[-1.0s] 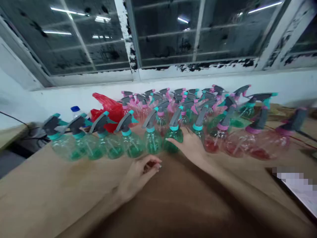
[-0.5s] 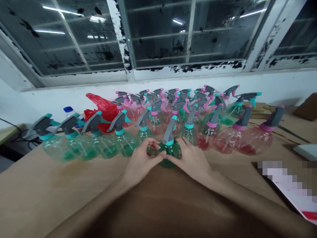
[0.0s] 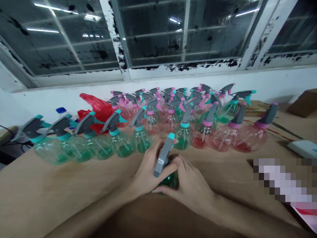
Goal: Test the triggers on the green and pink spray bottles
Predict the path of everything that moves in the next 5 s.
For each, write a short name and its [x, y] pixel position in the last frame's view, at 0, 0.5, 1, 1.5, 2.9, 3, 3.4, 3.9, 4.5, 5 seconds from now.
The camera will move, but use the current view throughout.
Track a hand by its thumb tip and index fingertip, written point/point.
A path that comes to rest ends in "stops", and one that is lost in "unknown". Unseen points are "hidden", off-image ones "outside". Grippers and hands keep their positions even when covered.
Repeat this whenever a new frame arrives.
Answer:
green spray bottle: [166, 169] [163, 162] [159, 156] stops
left hand: [178, 159]/[176, 145] [168, 156]/[175, 146] [163, 151]/[174, 141] stops
right hand: [156, 189]/[168, 167] [175, 193]/[174, 161] [188, 186]/[182, 163] [190, 186]/[182, 163] stops

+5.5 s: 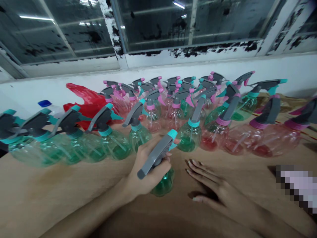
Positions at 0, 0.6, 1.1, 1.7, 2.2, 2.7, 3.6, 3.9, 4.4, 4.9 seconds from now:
left hand: [167, 160]/[180, 149] [167, 157]/[172, 156] [168, 158]/[176, 152] [170, 156]/[180, 147] [167, 157]/[177, 152] [167, 156]/[169, 156] unknown

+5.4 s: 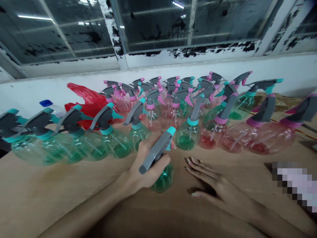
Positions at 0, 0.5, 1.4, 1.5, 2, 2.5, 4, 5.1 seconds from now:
green spray bottle: [160, 161] [160, 161] [159, 163] [160, 163] [161, 164] [165, 139] [165, 126] [165, 126]
green spray bottle: [191, 128] [191, 128] [191, 128] [191, 128] [191, 128] [191, 128] [190, 128] [171, 177]
left hand: [165, 155]/[172, 152] [166, 152]/[174, 147] [169, 149]/[175, 145] [171, 150]/[176, 141] [179, 159]/[174, 132] [158, 140]/[150, 128] [171, 159]/[172, 157] [182, 169]/[192, 149]
right hand: [197, 193]/[187, 168] [196, 193]/[187, 169] [182, 193]/[180, 162] [173, 195]/[175, 159] [160, 180]/[165, 160] [166, 146]/[171, 131] [184, 131]/[194, 126] [165, 224]/[167, 168]

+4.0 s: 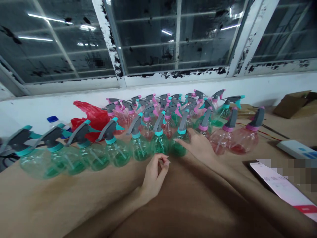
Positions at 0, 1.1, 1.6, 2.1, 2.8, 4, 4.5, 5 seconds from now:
green spray bottle: [181, 136] [167, 174] [163, 163] stops
left hand: [167, 163]/[168, 161] [174, 166]/[181, 150] [166, 159]/[167, 156] [167, 160]/[174, 152] [167, 159]/[172, 154] [168, 159]/[172, 153] [166, 159]/[173, 151] [167, 157]/[172, 153]
right hand: [177, 138]/[185, 134] [164, 215]/[164, 170] [190, 180]/[185, 160] stops

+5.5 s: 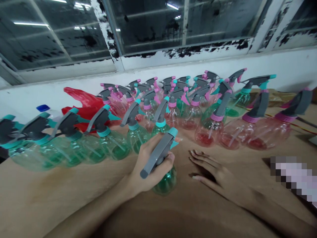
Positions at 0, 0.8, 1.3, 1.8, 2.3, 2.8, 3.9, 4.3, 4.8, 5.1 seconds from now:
left hand: [171, 154]/[176, 151] [168, 160]/[178, 152] [168, 161]/[178, 154] [169, 156]/[172, 154] [168, 154]/[171, 154] [167, 156]/[175, 149] [168, 157]/[169, 158] [169, 156]/[171, 156] [169, 155]/[171, 154] [171, 155]/[174, 153]

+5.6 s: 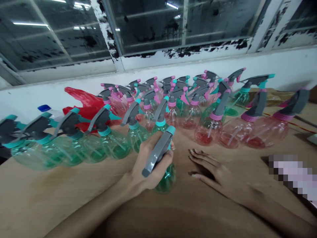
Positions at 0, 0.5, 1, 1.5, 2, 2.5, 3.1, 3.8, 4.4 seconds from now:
green spray bottle: [162, 161] [162, 163] [180, 162] [204, 149] [192, 132] [188, 123] stops
pink spray bottle: [212, 122] [212, 122] [212, 122] [212, 122] [212, 122] [212, 122] [212, 121] [216, 139] [180, 166]
left hand: [170, 150]/[176, 150] [170, 152]/[174, 142] [188, 149]/[190, 140] [213, 138]/[208, 126] [176, 165]/[173, 150] [180, 165]/[183, 153] [195, 154]/[196, 146] [212, 150]/[204, 132] [189, 158]/[194, 147]
right hand: [197, 176]/[190, 155] [197, 177]/[189, 156] [183, 194]/[184, 158] [187, 172]/[197, 144] [185, 144]/[193, 129] [182, 133]/[191, 112] [215, 128]/[223, 111] [215, 149]/[222, 134] [167, 203]/[178, 159]

